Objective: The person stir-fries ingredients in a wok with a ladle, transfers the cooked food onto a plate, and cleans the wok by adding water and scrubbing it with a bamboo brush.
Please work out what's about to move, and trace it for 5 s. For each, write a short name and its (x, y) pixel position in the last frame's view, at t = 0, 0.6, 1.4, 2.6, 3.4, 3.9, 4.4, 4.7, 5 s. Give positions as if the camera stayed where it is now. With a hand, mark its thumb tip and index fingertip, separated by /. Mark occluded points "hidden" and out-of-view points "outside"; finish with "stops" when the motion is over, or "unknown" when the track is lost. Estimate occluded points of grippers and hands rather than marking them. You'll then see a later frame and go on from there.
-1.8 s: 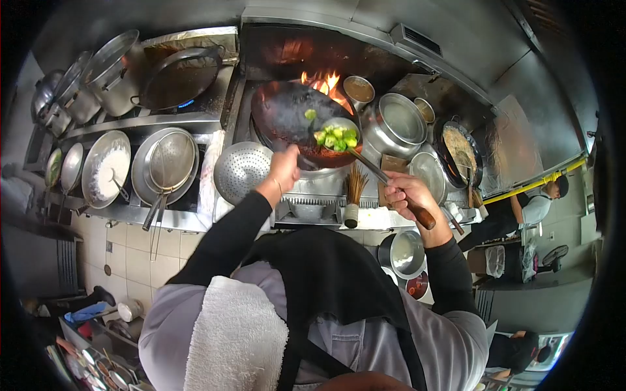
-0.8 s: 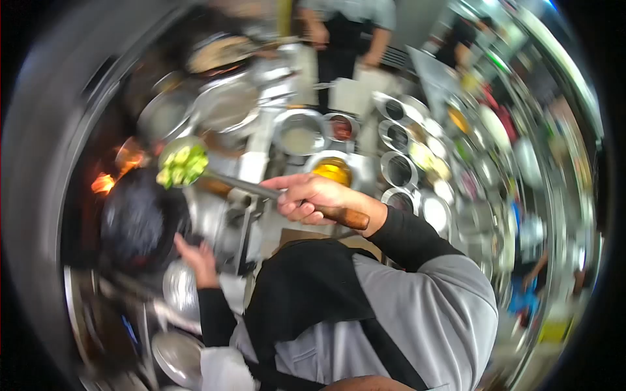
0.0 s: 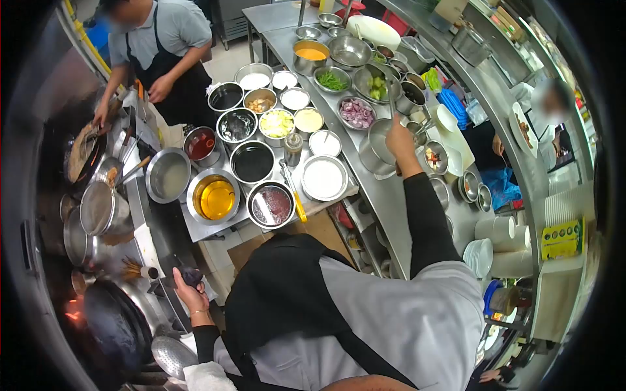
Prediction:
steel ladle with wooden handle: (390, 106) (147, 202) (76, 269) (82, 246) (83, 308) (97, 298) (205, 215) (225, 218) (228, 221)
perforated steel skimmer: (174, 356) (174, 356) (163, 382) (169, 385) (179, 356) stops
small dark cloth pad: (191, 277) (174, 348) outside (190, 378) (134, 333) (134, 331) (138, 355) (141, 369) (142, 368)
left hand: (173, 269)/(189, 273) (169, 342)/(176, 343) outside/(193, 390) (188, 375)/(187, 379) (126, 341)/(131, 331) (131, 333)/(134, 336) (135, 360)/(139, 362) (141, 361)/(140, 361) (142, 362)/(139, 362)
right hand: (392, 132)/(397, 113) (186, 227)/(178, 215) (78, 267)/(79, 267) (86, 251)/(86, 248) (93, 304)/(83, 298) (128, 295)/(117, 290) (222, 231)/(215, 212) (238, 232)/(234, 213) (240, 234)/(237, 217)

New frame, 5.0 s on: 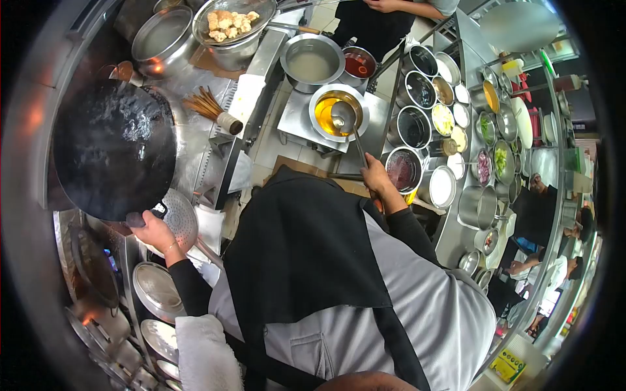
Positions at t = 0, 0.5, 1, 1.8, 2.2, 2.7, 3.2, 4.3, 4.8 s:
large black wok: (114, 152) (114, 157) (124, 146) stops
steel ladle with wooden handle: (360, 150) (330, 136) (131, 123) (448, 241) (464, 310) (463, 265) (432, 227) (370, 127) (343, 82)
small dark cloth pad: (136, 220) (138, 215) (142, 182) (415, 244) (453, 278) (441, 257) (345, 219) (282, 173) (242, 205)
small steel bowl: hidden hidden hidden (471, 306) (470, 308) (466, 290) (397, 245) (314, 174) (271, 165)
brown meat pieces with garlic: hidden hidden hidden (471, 306) (468, 306) (462, 286) (388, 237) (314, 167) (265, 171)
left hand: (145, 213)/(137, 210) (146, 206)/(147, 207) (143, 169)/(150, 170) (421, 250)/(415, 248) (455, 286)/(449, 280) (443, 266)/(441, 259) (354, 223)/(353, 224) (294, 172)/(295, 174) (248, 196)/(247, 193)
right hand: (363, 170)/(368, 154) (349, 168)/(345, 146) (167, 143)/(141, 112) (430, 278)/(430, 270) (440, 328)/(441, 324) (442, 299)/(451, 283) (424, 264)/(436, 243) (377, 162)/(379, 139) (351, 98)/(347, 89)

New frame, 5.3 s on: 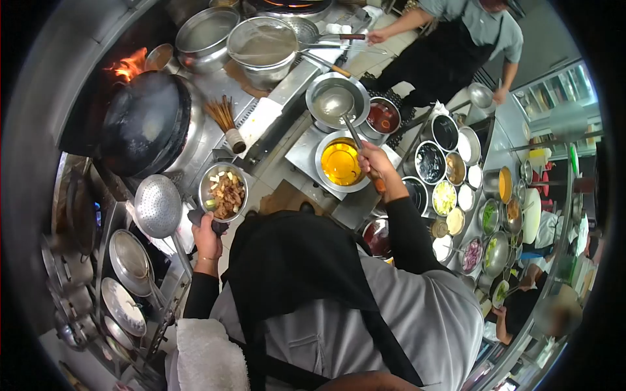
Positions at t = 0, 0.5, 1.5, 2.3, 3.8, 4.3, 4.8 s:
steel ladle with wooden handle: (354, 132) (219, 133) (145, 137) (173, 129) (410, 327) (418, 273) (414, 268)
small dark cloth pad: (205, 221) (121, 173) (122, 147) (121, 174) hidden (366, 293) (243, 258)
small steel bowl: (223, 192) (121, 156) (128, 135) (111, 158) (395, 322) (412, 337) (412, 337)
brown meat pieces with garlic: (225, 194) (143, 147) hidden (149, 124) stops
left hand: (210, 212)/(213, 211) (127, 167)/(127, 166) (128, 145)/(131, 145) (111, 166)/(117, 165) (394, 316)/(391, 300) (368, 304)/(368, 288) (251, 267)/(240, 256)
right hand: (359, 152)/(358, 142) (248, 154)/(238, 137) (158, 159)/(155, 137) (214, 162)/(197, 135) (383, 355)/(391, 343) (401, 297)/(418, 282) (398, 294)/(412, 277)

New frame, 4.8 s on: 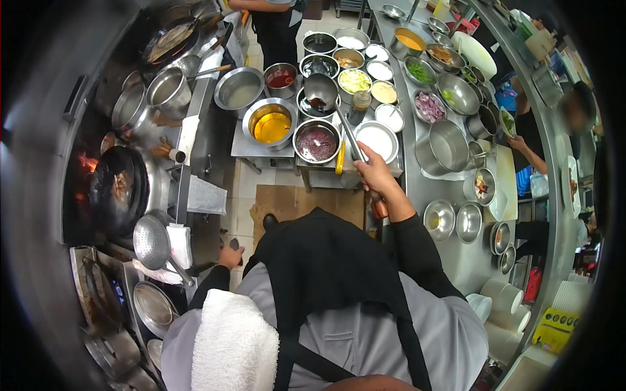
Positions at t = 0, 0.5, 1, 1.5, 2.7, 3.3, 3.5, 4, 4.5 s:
steel ladle with wooden handle: (347, 132) (234, 132) (104, 150) (314, 84) (328, 86) (116, 155) (103, 163) (201, 91) (332, 55)
small dark cloth pad: (234, 245) (214, 230) (181, 203) (183, 195) (201, 188) (168, 234) (161, 247) (174, 215) (212, 185)
left hand: (243, 249)/(232, 247) (220, 228)/(211, 225) (185, 203)/(181, 201) (189, 194)/(186, 194) (209, 185)/(202, 185) (172, 228)/(170, 232) (163, 239)/(164, 244) (181, 210)/(180, 211) (221, 182)/(216, 185)
right hand: (356, 165)/(358, 143) (259, 160)/(255, 138) (132, 166)/(118, 150) (317, 119)/(325, 99) (330, 114)/(338, 100) (142, 162)/(130, 148) (123, 172)/(117, 160) (223, 121)/(219, 98) (335, 78)/(339, 62)

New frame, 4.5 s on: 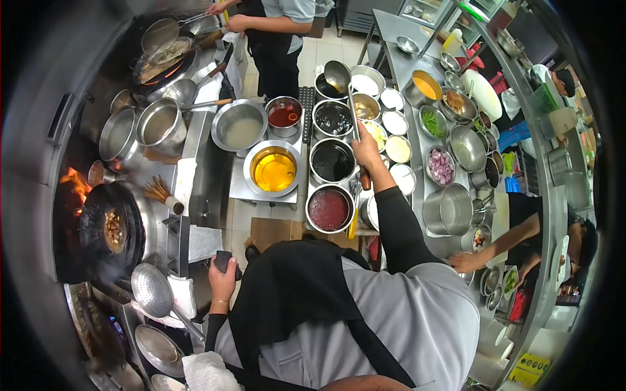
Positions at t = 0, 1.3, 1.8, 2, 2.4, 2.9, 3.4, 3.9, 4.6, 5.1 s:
large black wok: (111, 231) (111, 231) (110, 231) (109, 231) (116, 239) (113, 238) (113, 245) (112, 238) (119, 244) (111, 230)
steel ladle with wooden handle: (353, 112) (109, 216) (110, 233) (108, 225) (114, 238) (116, 225) (113, 227) (115, 218) (106, 217) (98, 177)
small dark cloth pad: (224, 261) (137, 278) (128, 254) (128, 252) (126, 256) (123, 262) (121, 268) (128, 270) (137, 272) (125, 267)
brown meat pieces with garlic: (114, 231) (114, 231) (110, 228) (115, 236) (110, 232) (102, 226) (104, 235) (104, 238) (104, 241) (113, 230)
left hand: (234, 259)/(227, 260) (127, 274)/(137, 271) (117, 253)/(126, 252) (120, 252)/(126, 251) (121, 260)/(124, 259) (120, 258)/(122, 258) (116, 265)/(119, 265) (118, 261)/(121, 262) (130, 268)/(132, 267) (117, 264)/(123, 262)
right hand: (355, 141)/(360, 121) (137, 226)/(122, 212) (129, 229)/(113, 225) (128, 218)/(112, 217) (134, 223)/(120, 222) (137, 207)/(120, 212) (133, 203)/(116, 210) (132, 202)/(115, 208) (127, 207)/(110, 205) (101, 175)/(96, 173)

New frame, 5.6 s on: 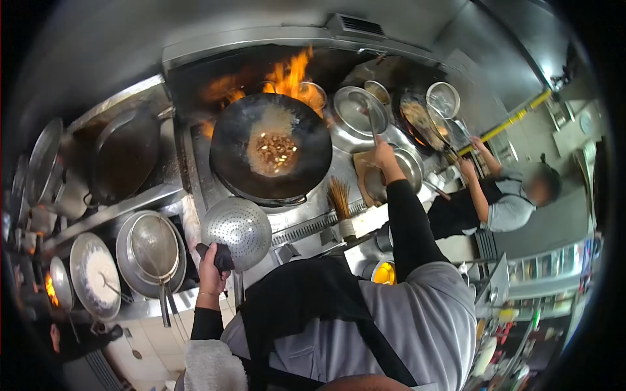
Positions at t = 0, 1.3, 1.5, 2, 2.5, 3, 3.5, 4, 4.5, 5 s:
steel ladle with wooden handle: (374, 132) (413, 383) outside outside outside outside (400, 343) (322, 195) (310, 184) (317, 183)
small dark cloth pad: (217, 256) (379, 360) (393, 373) (403, 378) (403, 378) (403, 378) (351, 325) (271, 222) (273, 210) (292, 204)
left hand: (211, 244)/(223, 252) (380, 365)/(378, 363) (392, 377)/(394, 374) (400, 383)/(399, 382) (400, 383)/(399, 381) (399, 385)/(398, 381) (357, 332)/(354, 329) (272, 211)/(281, 222) (260, 193)/(274, 207) (285, 190)/(289, 199)
right hand: (372, 152)/(378, 137) outside outside outside outside outside (397, 374)/(399, 356) (336, 227)/(335, 201) (335, 218)/(326, 193) (344, 215)/(334, 192)

